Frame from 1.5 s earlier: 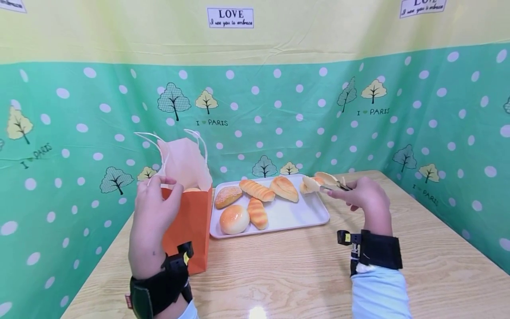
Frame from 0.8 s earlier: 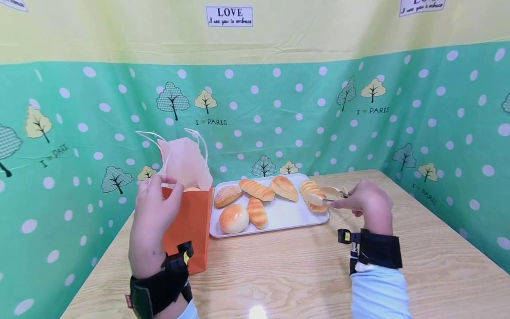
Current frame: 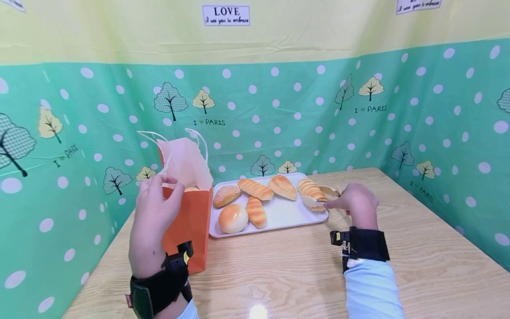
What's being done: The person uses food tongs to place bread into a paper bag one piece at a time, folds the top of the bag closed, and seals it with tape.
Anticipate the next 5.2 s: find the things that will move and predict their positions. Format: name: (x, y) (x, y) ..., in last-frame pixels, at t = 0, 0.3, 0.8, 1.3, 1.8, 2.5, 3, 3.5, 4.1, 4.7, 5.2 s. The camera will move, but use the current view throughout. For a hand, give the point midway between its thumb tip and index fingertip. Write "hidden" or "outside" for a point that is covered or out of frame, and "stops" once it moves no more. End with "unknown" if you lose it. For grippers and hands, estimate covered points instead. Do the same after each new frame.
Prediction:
cream-tipped food tongs: (328, 199) (328, 199) (326, 187) (320, 175) (315, 162) (302, 153) (302, 148) (283, 150) (239, 170) (229, 181) (229, 182)
pale striped long bread roll: (312, 193) (311, 193) (309, 181) (300, 165) (293, 148) (279, 134) (277, 123) (252, 123) (202, 142) (195, 160) (196, 162)
right hand: (332, 209) (332, 209) (331, 199) (327, 189) (323, 169) (312, 158) (310, 154) (290, 156) (246, 176) (233, 185) (234, 186)

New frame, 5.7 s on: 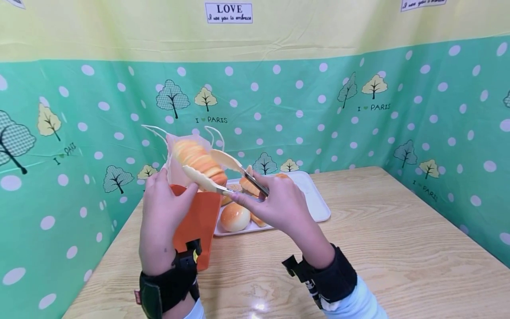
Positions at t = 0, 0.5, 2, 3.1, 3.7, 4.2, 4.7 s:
cream-tipped food tongs: (232, 181) (239, 173) (318, 194) (314, 200) (313, 200) (313, 191) (314, 177)
triangular bread: (281, 176) hidden (295, 186) (296, 194) (296, 193) (294, 183) (295, 164)
right hand: (237, 183) (246, 176) (327, 205) (323, 207) (322, 206) (322, 200) (322, 187)

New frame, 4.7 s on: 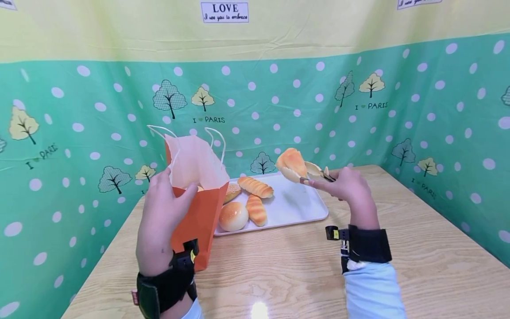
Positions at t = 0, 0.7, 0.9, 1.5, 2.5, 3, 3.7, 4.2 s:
cream-tipped food tongs: (311, 176) (295, 159) (293, 158) (283, 153) (231, 170) (233, 176) stops
triangular bread: (292, 164) (272, 138) (267, 134) (253, 127) (192, 139) (202, 154) hidden hidden
right hand: (319, 186) (303, 161) (299, 160) (289, 156) (237, 174) (239, 181) stops

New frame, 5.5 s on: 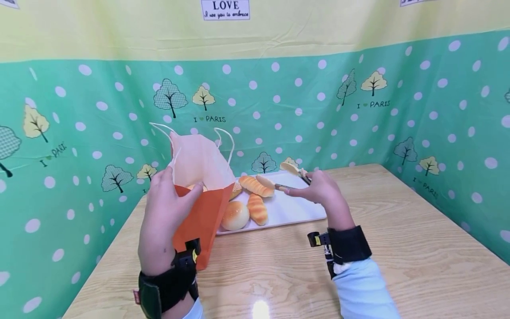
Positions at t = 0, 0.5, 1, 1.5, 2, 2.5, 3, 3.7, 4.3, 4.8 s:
cream-tipped food tongs: (287, 179) (279, 194) (282, 192) (301, 194) (299, 200) (290, 197) (289, 197) (294, 175) (289, 156) (275, 134)
orange ridged long bread roll: (255, 185) (255, 185) (265, 184) (281, 187) (279, 193) (279, 193) (279, 194) (278, 166) (270, 137) (249, 100)
right hand: (293, 186) (284, 203) (288, 203) (308, 205) (310, 210) (296, 206) (296, 206) (301, 188) (296, 159) (282, 146)

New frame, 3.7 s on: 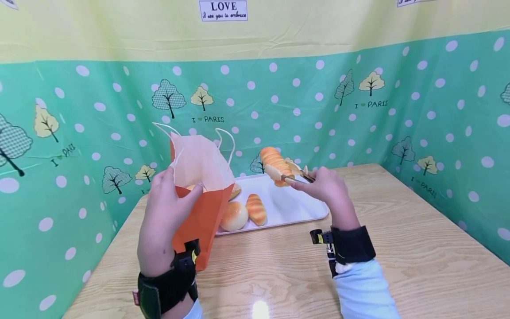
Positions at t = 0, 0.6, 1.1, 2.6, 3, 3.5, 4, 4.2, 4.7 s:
cream-tipped food tongs: (292, 175) (287, 155) (272, 133) (231, 176) (230, 173) (232, 171) (258, 153) (273, 150) (278, 159)
orange ridged long bread roll: (276, 166) (268, 137) (246, 100) (207, 160) hidden hidden hidden hidden hidden
right hand: (299, 187) (294, 159) (279, 145) (236, 181) (237, 180) (240, 177) (266, 158) (279, 156) (282, 163)

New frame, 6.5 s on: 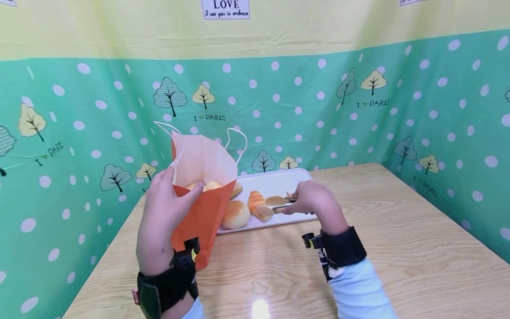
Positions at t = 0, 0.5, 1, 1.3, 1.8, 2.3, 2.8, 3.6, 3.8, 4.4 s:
cream-tipped food tongs: (280, 206) (301, 203) (293, 202) (291, 204) (293, 201) (294, 180) (293, 156) (279, 140) (269, 146) (242, 168)
small croissant-shaped bread: (258, 205) (279, 203) (279, 202) (279, 202) (280, 199) (277, 171) (275, 139) (253, 108) (242, 116) (215, 147)
right hand: (287, 214) (309, 211) (300, 211) (299, 210) (300, 210) (301, 190) (298, 160) (284, 148) (275, 152) (251, 173)

